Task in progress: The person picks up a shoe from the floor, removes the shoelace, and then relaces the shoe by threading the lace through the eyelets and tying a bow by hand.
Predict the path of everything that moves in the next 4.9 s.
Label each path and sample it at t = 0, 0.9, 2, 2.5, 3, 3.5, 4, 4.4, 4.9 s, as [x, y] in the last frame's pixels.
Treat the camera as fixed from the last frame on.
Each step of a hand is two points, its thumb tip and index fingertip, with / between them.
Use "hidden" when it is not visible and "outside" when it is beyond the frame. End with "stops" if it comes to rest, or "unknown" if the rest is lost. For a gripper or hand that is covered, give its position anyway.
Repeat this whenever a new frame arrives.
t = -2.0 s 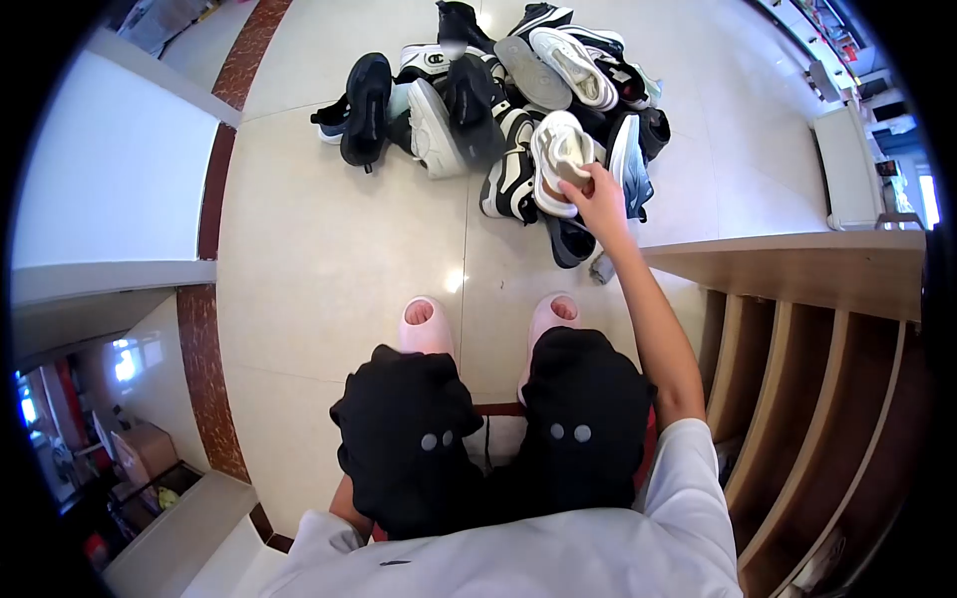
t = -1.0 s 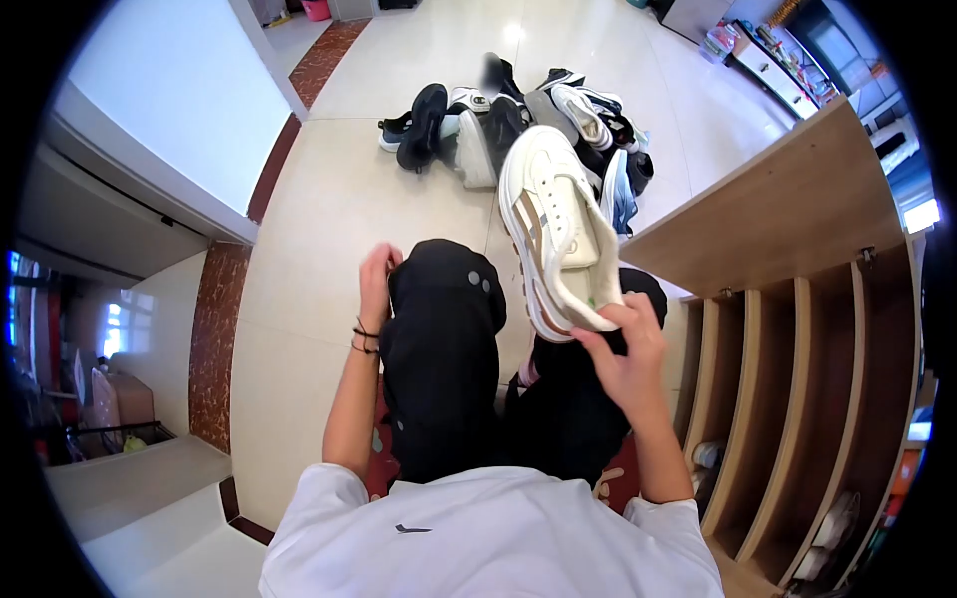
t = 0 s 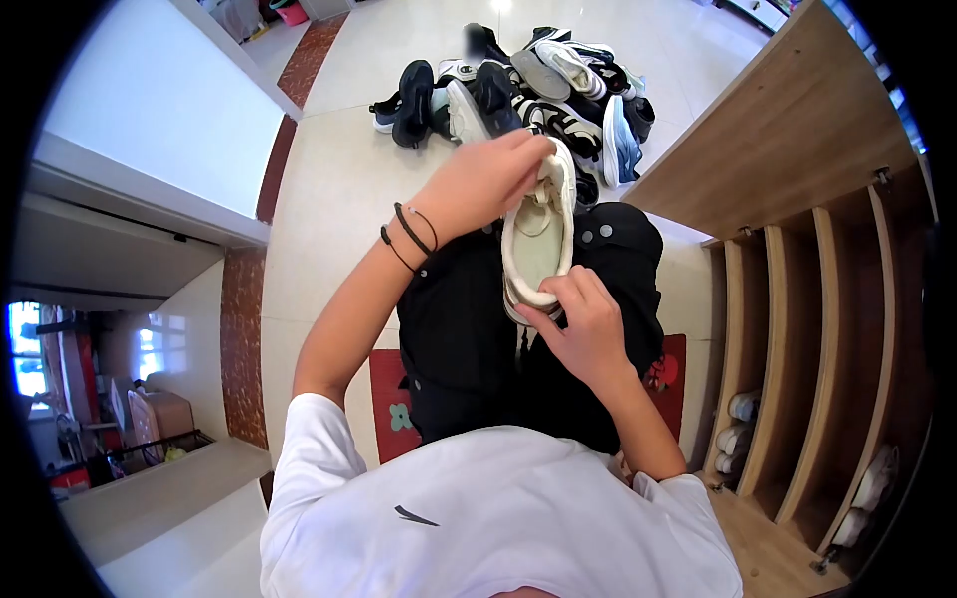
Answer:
white shoelace: [535, 224] [583, 235] [585, 260] [595, 241] [593, 247] [650, 286] [751, 216] [803, 253] [733, 211]
left hand: [533, 174]/[543, 158] [543, 204]/[560, 180] [535, 246]/[567, 215] [542, 256]/[563, 241] [545, 260]/[555, 250] [584, 286]/[598, 246] [568, 153]/[567, 172] outside/[472, 108] [82, 119]/[130, 120]
right hand: [524, 308]/[548, 293] [589, 240]/[585, 235] [582, 232]/[588, 206] [586, 230]/[589, 210] [581, 228]/[588, 206] [721, 199]/[676, 191] [830, 236]/[805, 206] [837, 232]/[802, 208] [837, 288]/[823, 272]

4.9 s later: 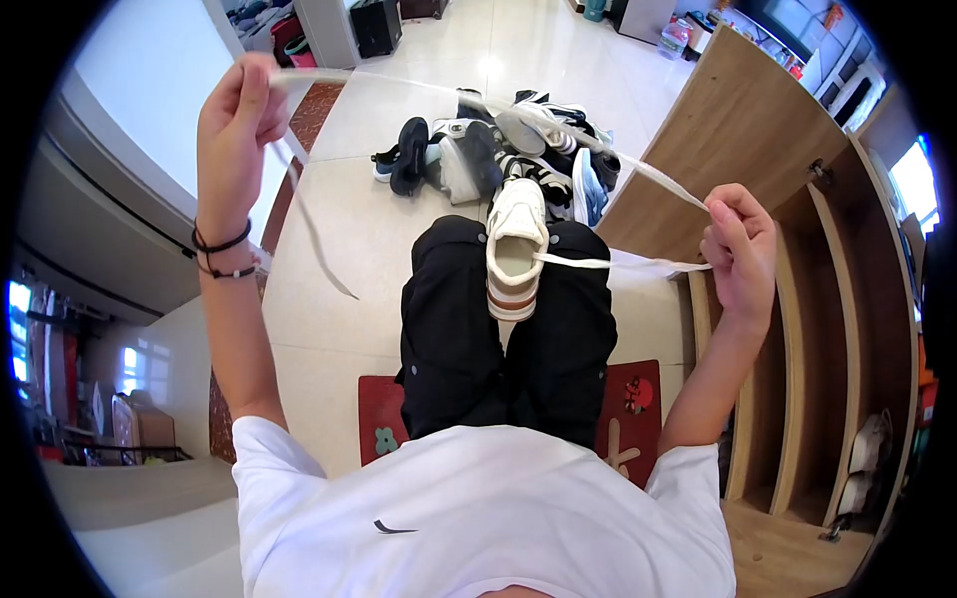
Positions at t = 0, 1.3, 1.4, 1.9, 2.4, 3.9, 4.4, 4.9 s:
white shoelace: [583, 139] [623, 208] [618, 203] [565, 188] [538, 193] [510, 250] [505, 227] [663, 227]
left hand: [252, 64]/[276, 85] [598, 210]/[596, 225] [571, 203]/[572, 216] [402, 191]/[393, 200] [314, 192]/[307, 203] [267, 123]/[279, 120] [455, 64]/[454, 72] [556, 134]/[544, 149]
right hand: [715, 205]/[705, 200] [650, 212]/[645, 217] [660, 207]/[655, 218] [734, 211]/[734, 230] [758, 229]/[755, 246] [752, 322]/[756, 328] [580, 273]/[586, 260] [714, 289]/[720, 294]

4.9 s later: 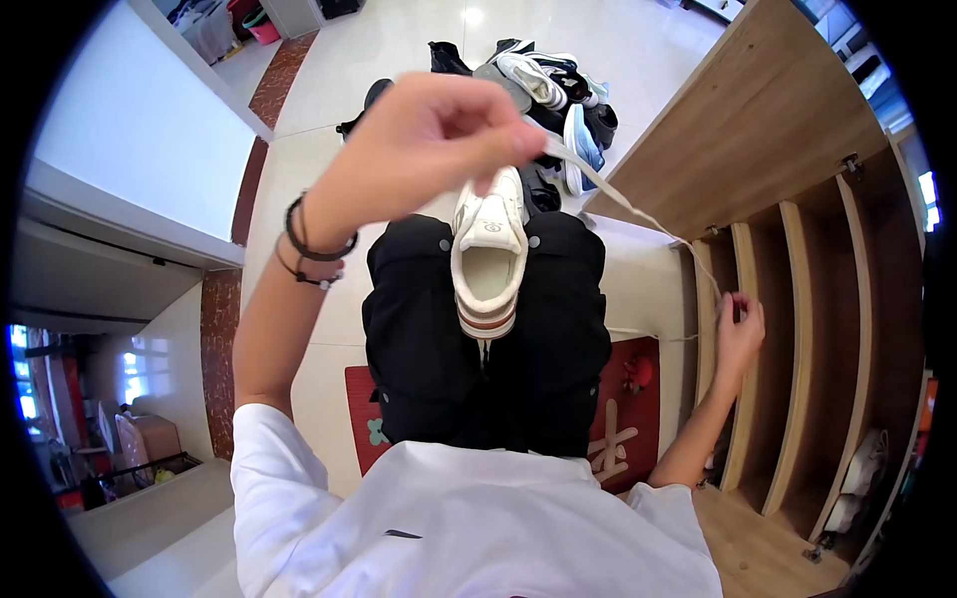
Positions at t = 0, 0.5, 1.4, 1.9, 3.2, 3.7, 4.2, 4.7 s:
white sneaker with brown trim: [489, 248] [489, 248] [496, 247] [495, 253] [503, 264] stops
white shoelace: [680, 242] [559, 200] [506, 196] [517, 232] [502, 229] [453, 219] [456, 224] [471, 230]
left hand: [534, 141]/[516, 163] [529, 195]/[529, 203] [478, 217]/[471, 218] [470, 240]/[480, 214] [465, 222]/[460, 217] [297, 200]/[307, 202] [216, 229]/[225, 230] [165, 255]/[172, 253]
right hand: [729, 295]/[734, 299] [554, 217]/[551, 208] [501, 199]/[507, 194] [498, 234]/[504, 231] [497, 230]/[502, 225] [561, 222]/[567, 221] [593, 231]/[599, 235] [631, 240]/[635, 243]

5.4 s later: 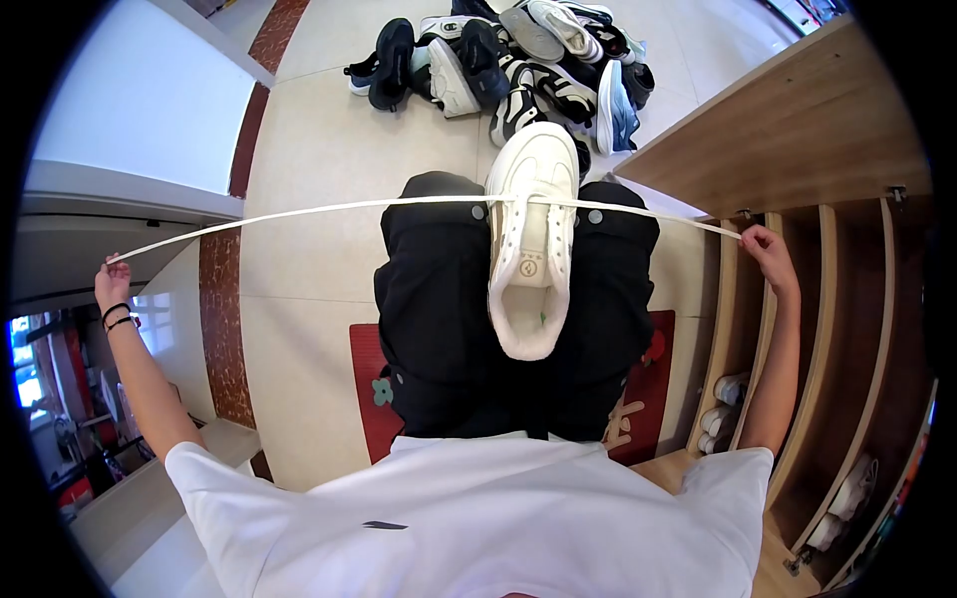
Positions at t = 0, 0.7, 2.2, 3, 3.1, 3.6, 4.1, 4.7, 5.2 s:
white shoelace: [508, 197] [507, 199] [514, 200] [515, 200] [514, 199] [514, 200] [513, 199] [556, 226] [562, 232]
left hand: [103, 261]/[111, 253] [108, 247]/[118, 235] [116, 231]/[121, 222] [123, 212]/[127, 206] [128, 215]/[131, 210] [141, 179]/[147, 170] [422, 115]/[431, 106] [543, 191]/[567, 188] [559, 199]/[570, 196]
right hand: [742, 233]/[742, 245] [761, 262]/[753, 263] [768, 257]/[764, 269] [808, 265]/[800, 275] [808, 264]/[801, 274] [726, 341]/[730, 337] [582, 254]/[586, 236] [547, 287]/[565, 241] [573, 268]/[581, 240]

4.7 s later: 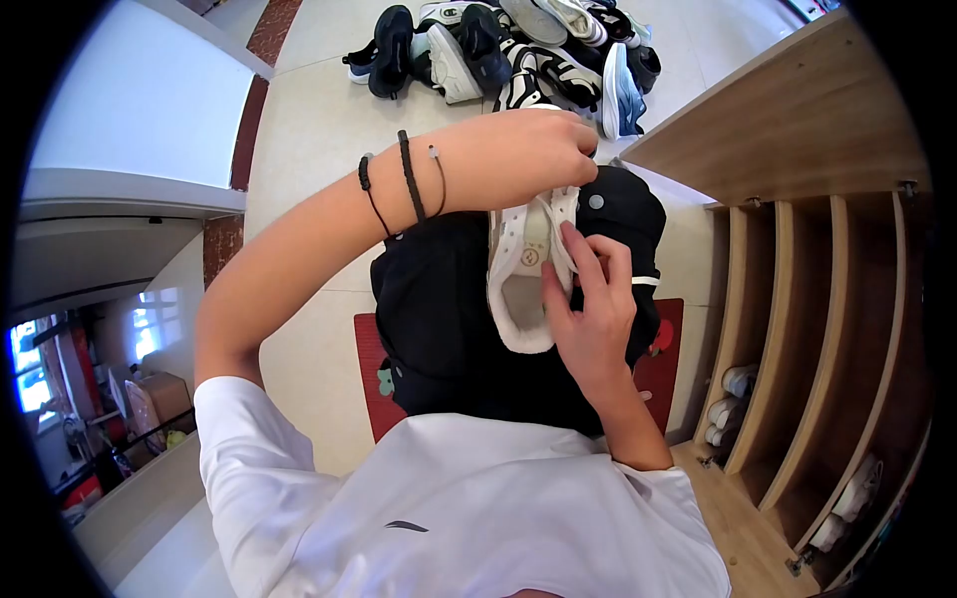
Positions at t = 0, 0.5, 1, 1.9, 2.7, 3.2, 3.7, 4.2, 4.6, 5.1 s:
white shoelace: [556, 212] [564, 218] [569, 209] [582, 218] [564, 195] [550, 179] [560, 217] [566, 252] [571, 251] [588, 257]
left hand: [542, 176]/[568, 173] [560, 184]/[572, 181] [581, 187]/[579, 182] [558, 197]/[575, 180] [542, 262]/[535, 255] [550, 361]/[550, 351] [566, 285]/[557, 290] [556, 497]/[544, 491] [558, 342]/[557, 331] [546, 275]/[557, 265]
right hand: [549, 276]/[566, 228] [575, 256]/[583, 227] [590, 247]/[596, 226] [590, 243]/[595, 220] [578, 249]/[590, 224] [574, 280]/[573, 258] [534, 530]/[517, 526] [575, 327]/[563, 276] [573, 321]/[579, 309] [674, 401]/[628, 363]

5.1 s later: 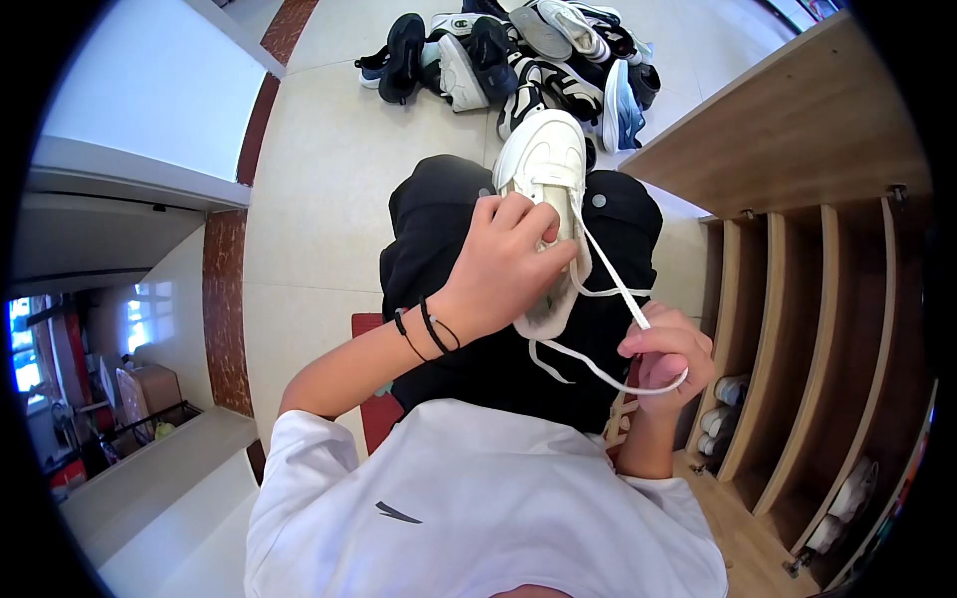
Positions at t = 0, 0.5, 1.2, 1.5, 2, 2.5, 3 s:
white shoelace: [591, 242] [599, 245] outside hidden [579, 386] [652, 36] [683, 36]
left hand: [549, 264]/[561, 253] [516, 292]/[543, 287] unknown
right hand: [675, 368]/[629, 339] [754, 403]/[688, 377] [793, 596]/[780, 562] unknown

